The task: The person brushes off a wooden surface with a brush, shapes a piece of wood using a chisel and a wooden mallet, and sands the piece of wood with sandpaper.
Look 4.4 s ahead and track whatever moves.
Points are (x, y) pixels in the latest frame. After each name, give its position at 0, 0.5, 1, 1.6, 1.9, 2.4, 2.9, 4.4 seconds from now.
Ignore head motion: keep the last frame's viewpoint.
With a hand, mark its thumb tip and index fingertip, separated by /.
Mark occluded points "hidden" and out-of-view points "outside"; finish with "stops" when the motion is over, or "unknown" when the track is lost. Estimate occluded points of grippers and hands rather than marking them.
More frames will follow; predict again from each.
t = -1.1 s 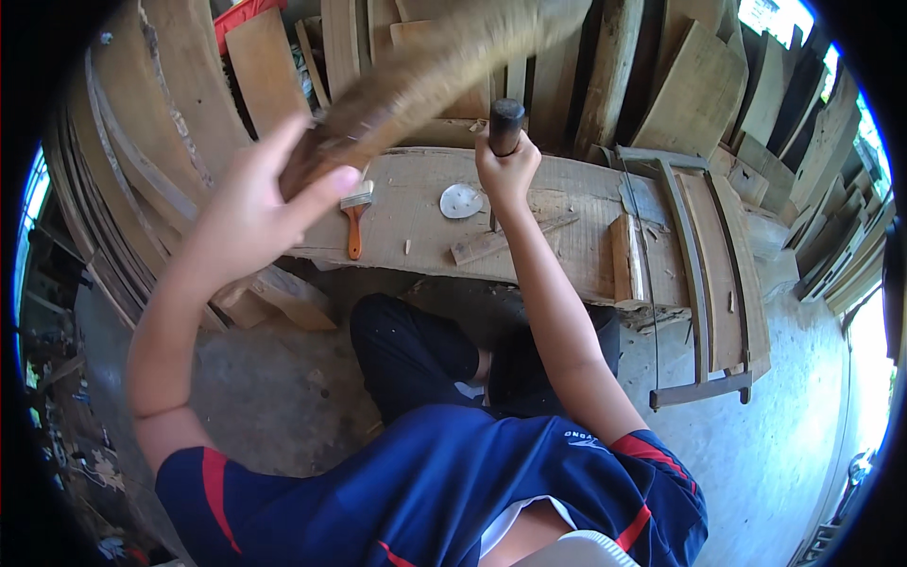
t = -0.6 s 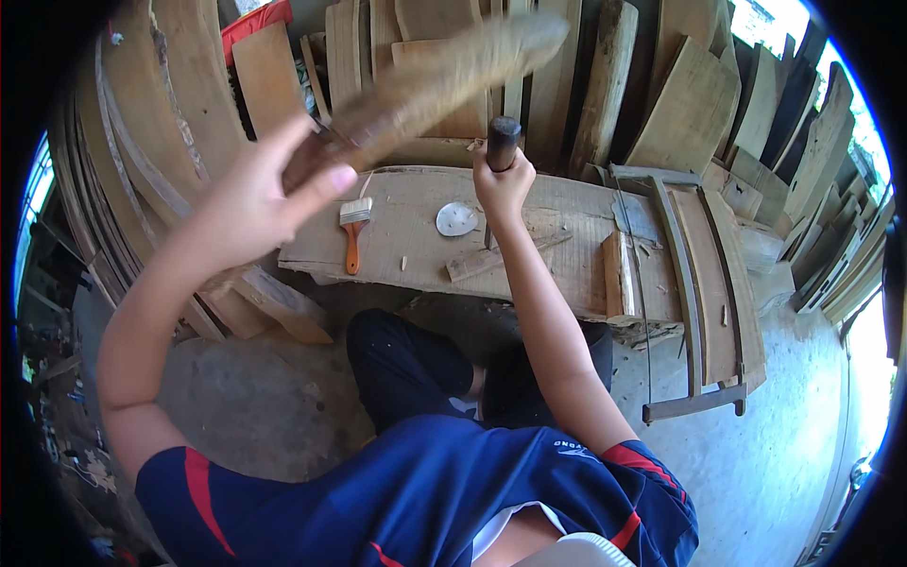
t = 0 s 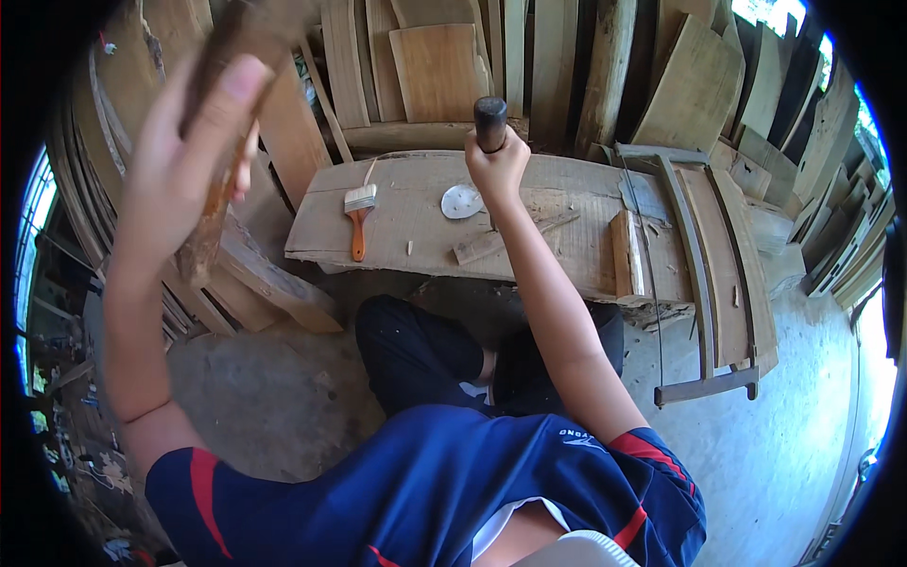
wooden club mallet: (241, 64) (261, 86) (287, 61) (379, 106) (314, 66) (386, 195) (419, 250) (406, 227)
dark-handled chisel: (492, 146) (489, 147) (493, 144) (489, 142) (495, 140) (500, 148) (541, 209) (569, 219)
left hand: (270, 72)/(275, 74) (321, 105)/(306, 93) (327, 93)/(316, 75) (361, 149)/(347, 140) (328, 101)/(305, 88) (378, 238)/(362, 238) (430, 276)/(426, 286) (500, 363)/(500, 360)
right hand: (473, 134)/(482, 138) (472, 133)/(480, 137) (476, 128)/(486, 137) (469, 126)/(476, 131) (478, 121)/(486, 131) (479, 127)/(487, 136) (525, 178)/(530, 201) (577, 249)/(565, 227)

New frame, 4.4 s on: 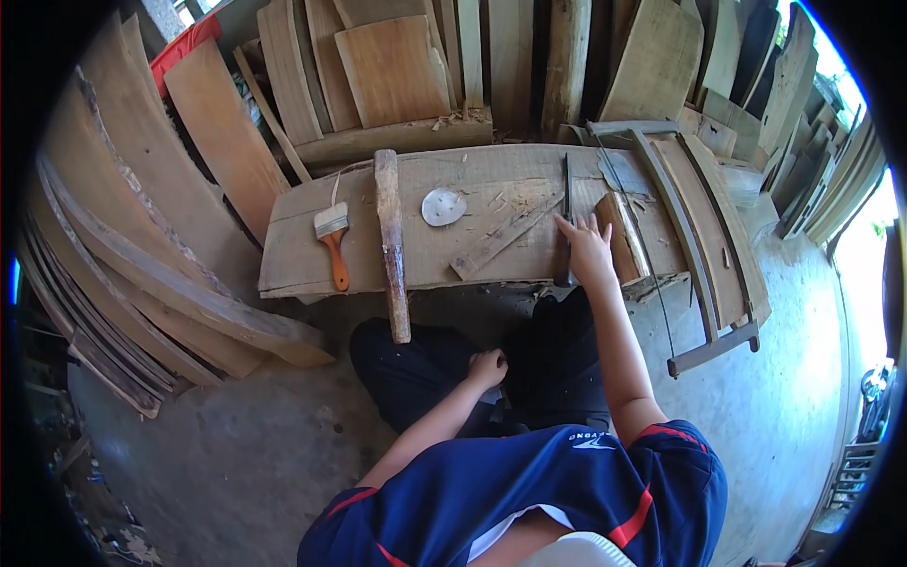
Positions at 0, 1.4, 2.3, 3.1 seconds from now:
round white sandpaper disc: (444, 207) (552, 238) (488, 235) (493, 217)
narrow tapered piece of wood: (507, 235) (514, 229) (491, 212) (494, 208)
left hand: (506, 360)/(504, 358) (479, 275)/(474, 253) (484, 276)/(474, 278) (486, 274)/(474, 278)
right hand: (573, 238)/(557, 216) (556, 247)/(558, 245) (489, 254)/(484, 237) (493, 236)/(485, 224)

